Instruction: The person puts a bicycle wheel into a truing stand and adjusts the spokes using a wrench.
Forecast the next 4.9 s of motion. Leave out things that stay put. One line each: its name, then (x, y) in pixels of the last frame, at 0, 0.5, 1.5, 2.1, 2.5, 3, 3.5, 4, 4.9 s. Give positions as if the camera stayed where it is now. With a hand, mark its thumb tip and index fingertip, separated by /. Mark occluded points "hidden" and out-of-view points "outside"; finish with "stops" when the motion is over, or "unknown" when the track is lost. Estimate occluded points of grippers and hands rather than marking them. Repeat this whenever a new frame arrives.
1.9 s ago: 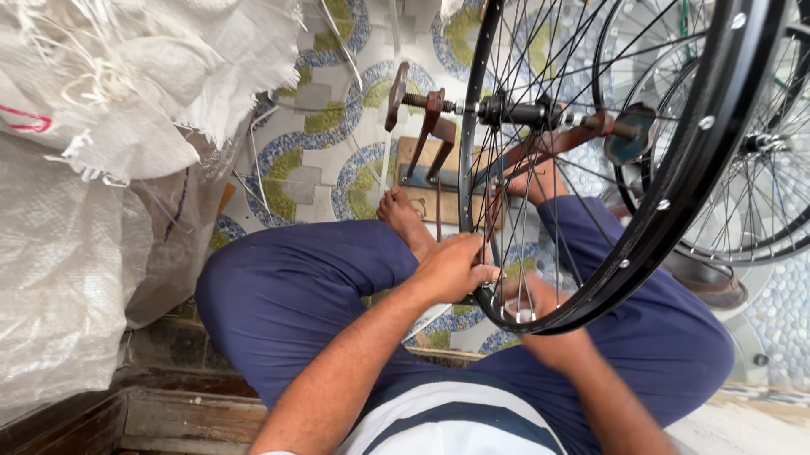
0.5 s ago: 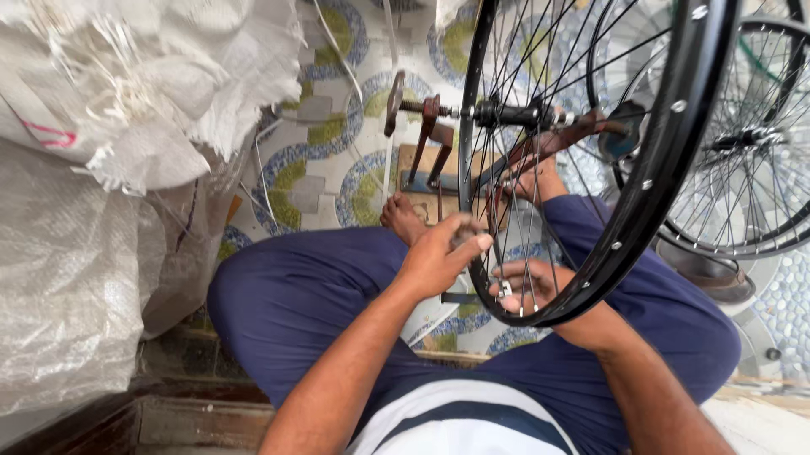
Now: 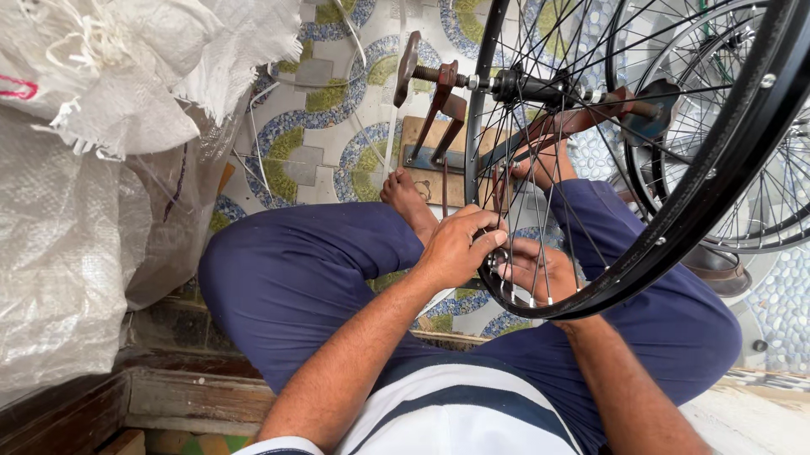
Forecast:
black spoked bicycle wheel: (534, 90) (542, 93) (544, 76) (554, 96) (563, 97) (559, 102) (518, 92) (562, 102) (585, 92)
small round silver spoke wrench: (497, 259) (500, 269) (486, 242) (494, 261) (491, 265) (487, 268) (483, 270) (493, 290) (492, 285)
left hand: (501, 238)/(500, 231) (513, 262)/(492, 243) (498, 249)/(490, 229) (500, 275)/(497, 254) (491, 275)/(506, 255) (498, 288)/(496, 269) (496, 276)/(491, 251) (496, 299)/(500, 280) (480, 273)/(489, 269)
right hand: (502, 271)/(497, 247) (498, 306)/(505, 283) (530, 310)/(542, 292) (522, 321)/(536, 301) (514, 326)/(525, 306) (513, 329)/(523, 305) (529, 334)/(537, 307) (527, 336)/(541, 318) (539, 337)/(552, 323)

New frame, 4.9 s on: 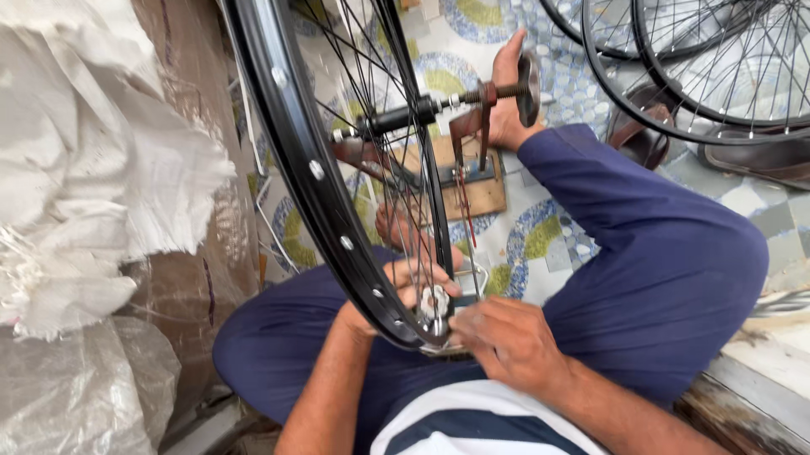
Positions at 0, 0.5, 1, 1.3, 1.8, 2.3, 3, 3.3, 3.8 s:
small round silver spoke wrench: (434, 301) (441, 279) (448, 259) (442, 276) (436, 288) (440, 308) (421, 280) (428, 288) (432, 293)
left hand: (413, 296)/(430, 286) (459, 292)/(431, 268) (433, 254)/(425, 245) (432, 255)/(430, 251) (441, 288)/(443, 275) (437, 312)/(445, 293) (423, 289)/(423, 267) (424, 292)/(432, 272) (427, 298)/(440, 273)
right hand: (460, 344)/(459, 329) (461, 327)/(460, 312) (454, 273)/(452, 257) (448, 279)/(437, 267) (459, 321)/(456, 295) (456, 349)/(468, 342) (457, 322)/(451, 298) (457, 325)/(450, 299) (456, 327)/(452, 304)

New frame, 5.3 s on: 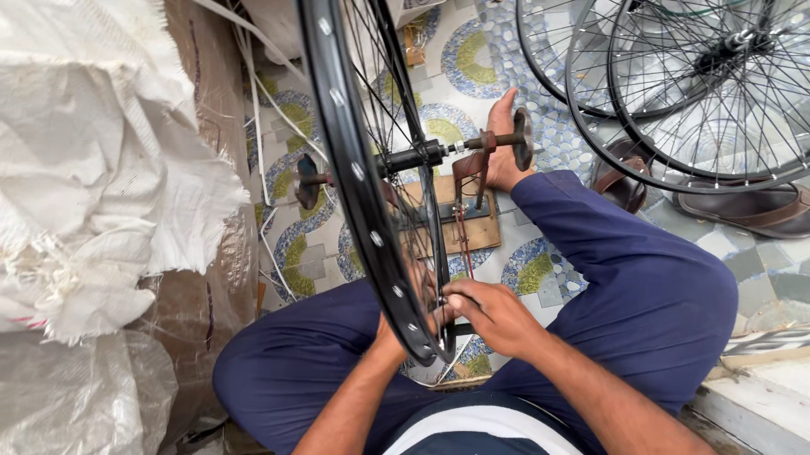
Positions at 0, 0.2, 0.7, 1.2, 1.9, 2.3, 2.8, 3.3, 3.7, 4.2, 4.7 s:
small round silver spoke wrench: (443, 301) (454, 299) (477, 295) (498, 291) (450, 294) (445, 297) (441, 306) (444, 328) (447, 317) (450, 305) (453, 294)
left hand: (458, 311)/(429, 284) (437, 307)/(428, 291) (441, 363)/(424, 342) (430, 351)/(427, 329) (439, 300)/(428, 286) (437, 280)/(438, 278) (447, 316)/(446, 298) (420, 327)/(446, 310) (458, 327)/(439, 322) (442, 337)/(448, 318) (432, 274)/(435, 269)
right hand: (455, 300)/(449, 290) (445, 292)/(442, 286) (487, 274)/(484, 264) (509, 310)/(513, 287) (451, 303)/(443, 286) (444, 309)/(449, 293) (459, 349)/(457, 320) (451, 369)/(456, 347) (460, 364)/(457, 344) (458, 352)/(457, 330) (451, 310)/(446, 288)

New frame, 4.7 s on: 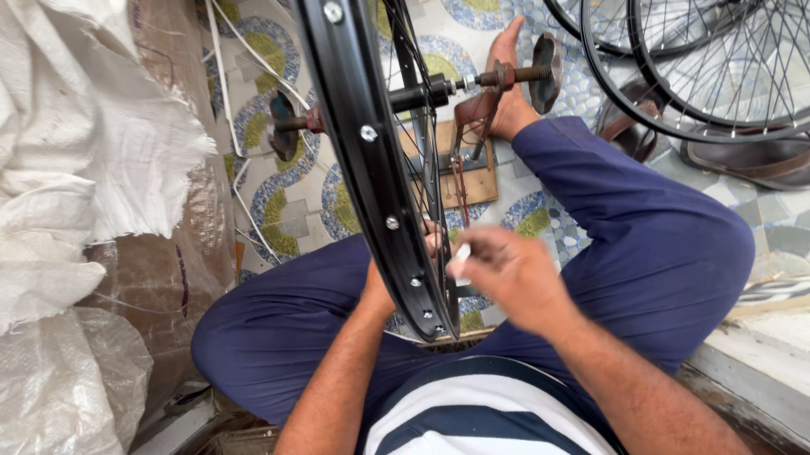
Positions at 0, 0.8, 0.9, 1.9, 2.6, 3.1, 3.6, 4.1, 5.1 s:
black spoked bicycle wheel: (406, 97) (406, 93) (404, 89) (412, 96) (412, 95) (418, 100) (421, 102) (375, 104) (420, 98)
small round silver spoke wrench: (459, 259) (442, 273) (441, 271) hidden (443, 273) (451, 300) (466, 256) (476, 227) (514, 250)
left hand: (435, 236)/(438, 230) (445, 284)/(449, 262) (449, 285)/(450, 266) (410, 267)/(418, 259) (448, 279)/(452, 261) (426, 307)/(452, 270) (441, 266)/(436, 247) (445, 338)/(425, 316) (444, 316)/(438, 295)
right hand: (457, 276)/(452, 252) (464, 305)/(461, 273) (464, 314)/(461, 284) (466, 328)/(472, 311) (468, 328)/(473, 306) (460, 350)/(473, 334) (452, 265)/(453, 253) (480, 225)/(481, 214) (513, 247)/(518, 235)

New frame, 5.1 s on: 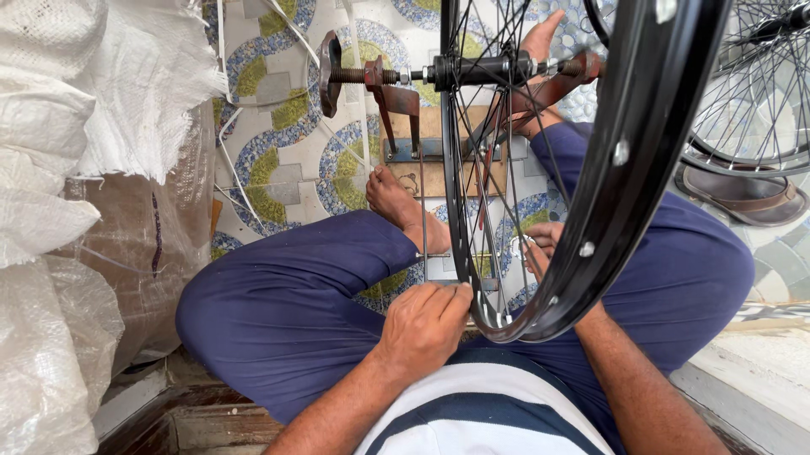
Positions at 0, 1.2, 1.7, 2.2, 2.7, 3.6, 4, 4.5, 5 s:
black spoked bicycle wheel: (483, 71) (478, 61) (477, 57) (473, 52) (458, 68) (458, 61) (469, 57) (462, 63) (478, 61)
small round silver spoke wrench: (524, 248) (466, 236) (465, 238) (469, 246) (477, 269) (468, 246) (471, 251) (483, 286) (475, 264)
left hand: (468, 309)/(468, 287) (456, 213)/(452, 209) (457, 221)/(458, 218) (475, 257)/(479, 239) (473, 274)/(480, 253) (477, 256)/(468, 231) (494, 258)/(471, 245) (466, 289)/(501, 264) (455, 224)/(446, 202)
right hand: (525, 245)/(528, 233) (461, 247)/(470, 228) (464, 244)/(467, 228) (486, 267)/(486, 246) (493, 312)/(495, 297) (498, 309)/(503, 295) (481, 298)/(491, 277) (517, 322)/(523, 297) (482, 281)/(475, 250)

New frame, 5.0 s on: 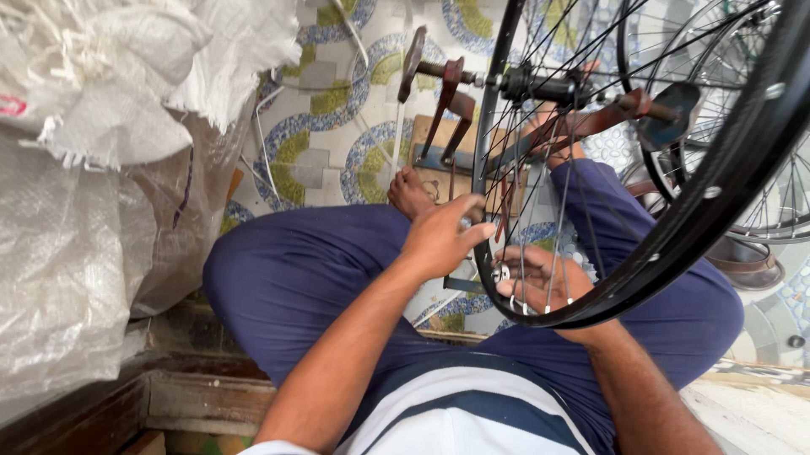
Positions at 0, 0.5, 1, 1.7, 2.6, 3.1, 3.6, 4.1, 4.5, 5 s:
black spoked bicycle wheel: (544, 88) (543, 85) (533, 84) (564, 98) (501, 91) (536, 90) (528, 99) (571, 77) (550, 90) (550, 89)
small round silver spoke wrench: (501, 274) (494, 259) (495, 256) hidden (527, 249) (495, 265) (511, 253) (524, 242) (540, 260) (519, 264)
left hand: (489, 233)/(482, 211) (498, 233)/(494, 228) (505, 256)/(488, 237) (506, 264)/(491, 249) (482, 232)/(480, 228) (509, 256)/(511, 242) (478, 258)/(478, 225) (556, 337)/(550, 305) (491, 323)/(500, 291) (491, 322)/(502, 288)
right hand: (507, 290)/(502, 261) (498, 269)/(498, 243) (510, 301)/(506, 280) (522, 320)/(530, 309) (522, 264)/(522, 240) (508, 284)/(506, 258) (501, 264)/(496, 253) (530, 242)/(535, 227) (541, 270)/(536, 264) (514, 273)/(511, 272)

